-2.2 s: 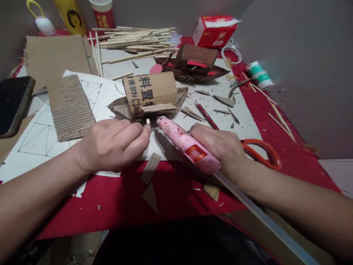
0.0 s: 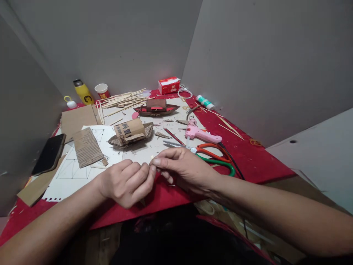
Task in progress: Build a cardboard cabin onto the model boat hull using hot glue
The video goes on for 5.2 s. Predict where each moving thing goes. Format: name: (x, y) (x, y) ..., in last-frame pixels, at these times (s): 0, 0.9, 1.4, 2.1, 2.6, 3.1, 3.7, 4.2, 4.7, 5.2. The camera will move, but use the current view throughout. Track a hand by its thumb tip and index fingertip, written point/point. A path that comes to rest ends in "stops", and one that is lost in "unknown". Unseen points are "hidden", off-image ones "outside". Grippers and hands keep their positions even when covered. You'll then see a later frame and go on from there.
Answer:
short wooden stick piece: (152, 159) (144, 145) (142, 140) (135, 135) (134, 136) (135, 139) (135, 139) (135, 140) (134, 139) (139, 137)
left hand: (149, 177)/(154, 171) (130, 146)/(124, 134) (131, 143)/(129, 129) (129, 138)/(130, 126) (129, 141)/(130, 126) (123, 140)/(117, 126) (129, 138)/(131, 138) (130, 137)/(132, 138) (131, 138)/(134, 137) (129, 138)/(133, 135)
right hand: (151, 161)/(154, 169) (142, 147)/(144, 149) (143, 143)/(141, 143) (139, 137)/(134, 135) (138, 138)/(133, 139) (136, 140)/(134, 140) (136, 141)/(137, 143) (135, 140)/(136, 141) (135, 140)/(135, 142) (139, 139)/(139, 142)

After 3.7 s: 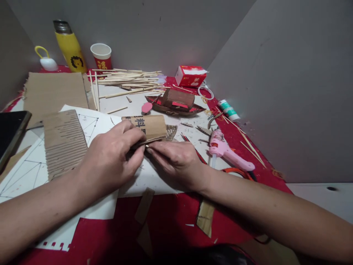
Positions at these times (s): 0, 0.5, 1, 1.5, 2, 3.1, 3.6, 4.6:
short wooden stick piece: (147, 146) (148, 150) (146, 147) (156, 147) (155, 154) hidden hidden hidden
left hand: (140, 146)/(142, 146) (142, 146)/(143, 145) (143, 148)/(146, 144) (140, 147)/(146, 141) (136, 154)/(148, 145) (135, 136)/(137, 138) (138, 134)/(140, 136) (145, 142)/(146, 131)
right hand: (150, 152)/(148, 153) (150, 153)/(148, 152) (149, 151)/(145, 151) (156, 152)/(154, 155) (151, 158)/(159, 164) (152, 147)/(149, 147) (151, 148)/(147, 146) (154, 148)/(149, 143)

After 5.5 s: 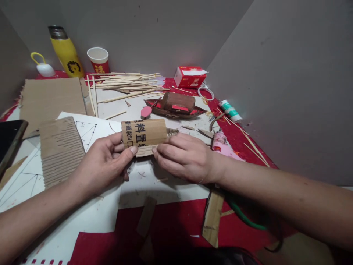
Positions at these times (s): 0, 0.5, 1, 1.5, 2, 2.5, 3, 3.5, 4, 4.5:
cardboard boat with printed cabin: (145, 138) (146, 139) (147, 137) (145, 131) (144, 134) stops
short wooden stick piece: hidden (164, 183) (166, 180) (167, 178) (297, 207) outside outside outside (192, 229) (172, 211)
left hand: (147, 150)/(146, 138) (143, 165)/(142, 136) (142, 162)/(142, 141) (141, 155)/(141, 130) (125, 156)/(117, 122) outside outside outside (205, 254)/(188, 242) (183, 222)/(172, 211)
right hand: (157, 160)/(157, 159) (183, 172)/(178, 164) (170, 181)/(170, 185) (174, 184)/(177, 189) (286, 218)/(281, 209) outside outside outside (333, 208)/(322, 226) (201, 232)/(197, 227)

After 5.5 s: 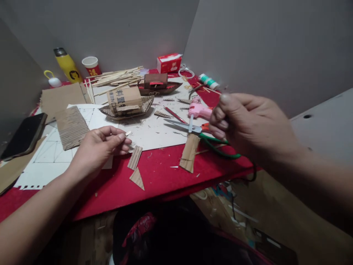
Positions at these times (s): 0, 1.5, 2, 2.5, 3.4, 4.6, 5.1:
scissors with orange and green handles: (200, 131) (218, 135) (188, 148) (188, 155) (195, 167) hidden (186, 146)
short wooden stick piece: (128, 134) (137, 120) (152, 127) (157, 133) (169, 144) (181, 147) (143, 122)
left hand: (130, 135)/(125, 136) (139, 124)/(137, 126) (155, 134)/(151, 131) (158, 138)/(157, 137) (172, 150)/(170, 152) (186, 148)/(178, 155) (151, 124)/(142, 124)
right hand: (213, 96)/(222, 120) (212, 148)/(213, 145) (186, 171)/(188, 152) (186, 172)/(189, 157) (198, 180)/(211, 182) unknown

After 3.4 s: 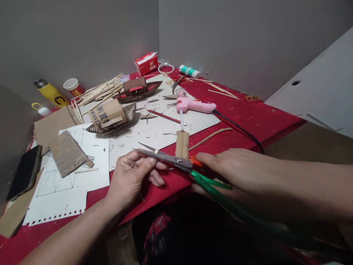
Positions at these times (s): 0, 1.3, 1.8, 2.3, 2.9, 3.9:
scissors with orange and green handles: (191, 166) hidden (181, 145) (163, 146) (160, 148) (160, 148)
short wooden stick piece: (156, 152) (168, 153) (126, 138) (111, 139) (116, 136) (117, 129)
left hand: (160, 158)/(158, 161) (173, 153)/(168, 161) (133, 138)/(126, 139) (111, 141)/(109, 140) (116, 136)/(118, 138) (112, 133)/(108, 118)

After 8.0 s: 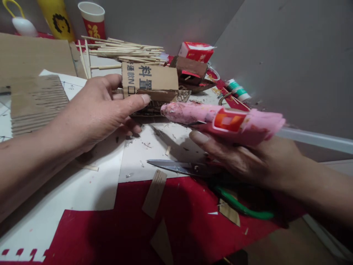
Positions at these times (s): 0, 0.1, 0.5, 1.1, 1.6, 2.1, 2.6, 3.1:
cardboard boat with printed cabin: (152, 88) (152, 88) (152, 90) (151, 89) (151, 89) (150, 88) (151, 90) (159, 82)
short wooden stick piece: (168, 150) (168, 150) (168, 150) (168, 150) (165, 130) (161, 108) (165, 119) (161, 141)
left hand: (148, 98)/(149, 86) (148, 100)/(149, 87) (151, 99)/(150, 89) (150, 98)/(149, 87) (149, 99)/(149, 88) (150, 101)/(149, 89) (139, 87)/(137, 73) (179, 146)/(166, 149)

